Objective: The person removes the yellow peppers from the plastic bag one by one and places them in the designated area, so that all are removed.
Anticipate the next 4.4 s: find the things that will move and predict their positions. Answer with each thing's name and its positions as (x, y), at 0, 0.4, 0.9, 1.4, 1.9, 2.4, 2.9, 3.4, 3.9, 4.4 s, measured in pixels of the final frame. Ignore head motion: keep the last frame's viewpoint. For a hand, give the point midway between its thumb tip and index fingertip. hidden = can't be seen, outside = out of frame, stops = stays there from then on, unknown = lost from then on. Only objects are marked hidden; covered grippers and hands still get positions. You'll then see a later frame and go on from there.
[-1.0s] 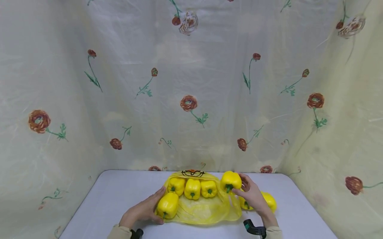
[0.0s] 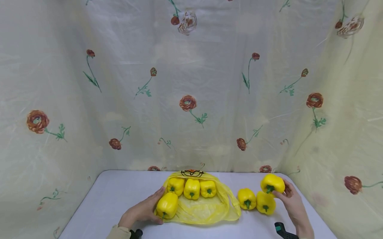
yellow bell pepper: (272, 185) (283, 189) (289, 195) (289, 200) (288, 205) (286, 209) stops
right hand: (275, 179) (284, 182) (290, 187) (290, 193) (290, 198) (289, 202) stops

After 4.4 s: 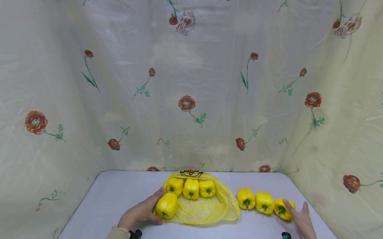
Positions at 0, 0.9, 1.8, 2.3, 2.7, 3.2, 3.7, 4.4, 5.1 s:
right hand: (294, 196) (288, 179) (251, 171) (231, 173) (216, 177) (205, 181) (197, 184) (182, 193) (176, 197)

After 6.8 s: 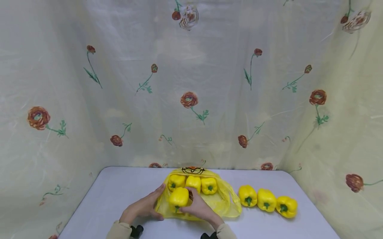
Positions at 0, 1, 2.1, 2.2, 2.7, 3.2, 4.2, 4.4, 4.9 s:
yellow bell pepper: (179, 200) (200, 201) (230, 212) (233, 213) (246, 219) (249, 221) (250, 223) (249, 223) (247, 225)
right hand: (186, 193) (206, 193) (233, 203) (236, 204) (247, 208) (251, 211) (251, 212) (253, 211) (255, 209)

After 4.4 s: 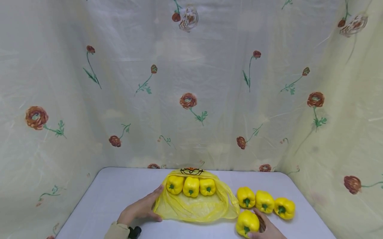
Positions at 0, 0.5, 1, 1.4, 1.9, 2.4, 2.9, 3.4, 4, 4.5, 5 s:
right hand: (251, 212) (253, 210) (252, 202) (244, 195) (231, 195) (224, 190) (219, 182) (214, 177) (212, 175) stops

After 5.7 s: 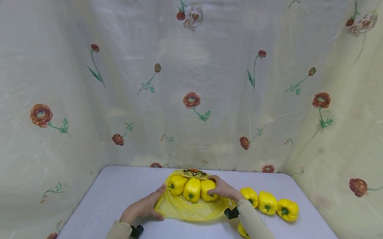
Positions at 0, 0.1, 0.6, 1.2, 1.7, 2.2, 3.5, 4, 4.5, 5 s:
yellow bell pepper: (208, 190) (208, 191) (208, 192) (208, 192) (208, 193) (209, 192) (210, 190) (212, 188) (216, 188) (225, 191)
right hand: (210, 181) (210, 181) (210, 183) (209, 184) (209, 185) (210, 184) (211, 182) (213, 180) (217, 179) (225, 182)

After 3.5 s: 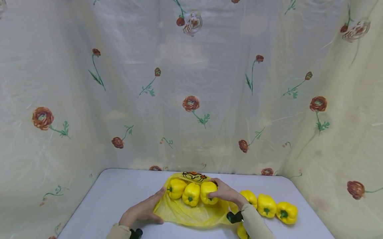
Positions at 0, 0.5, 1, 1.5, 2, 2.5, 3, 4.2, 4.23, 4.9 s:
yellow bell pepper: (209, 193) (211, 191) (215, 191) (224, 194) (236, 200) (248, 209) (265, 216) (273, 231) stops
right hand: (211, 184) (213, 183) (216, 182) (224, 184) (235, 190) (246, 198) (263, 204) (270, 220) (270, 219) (270, 216)

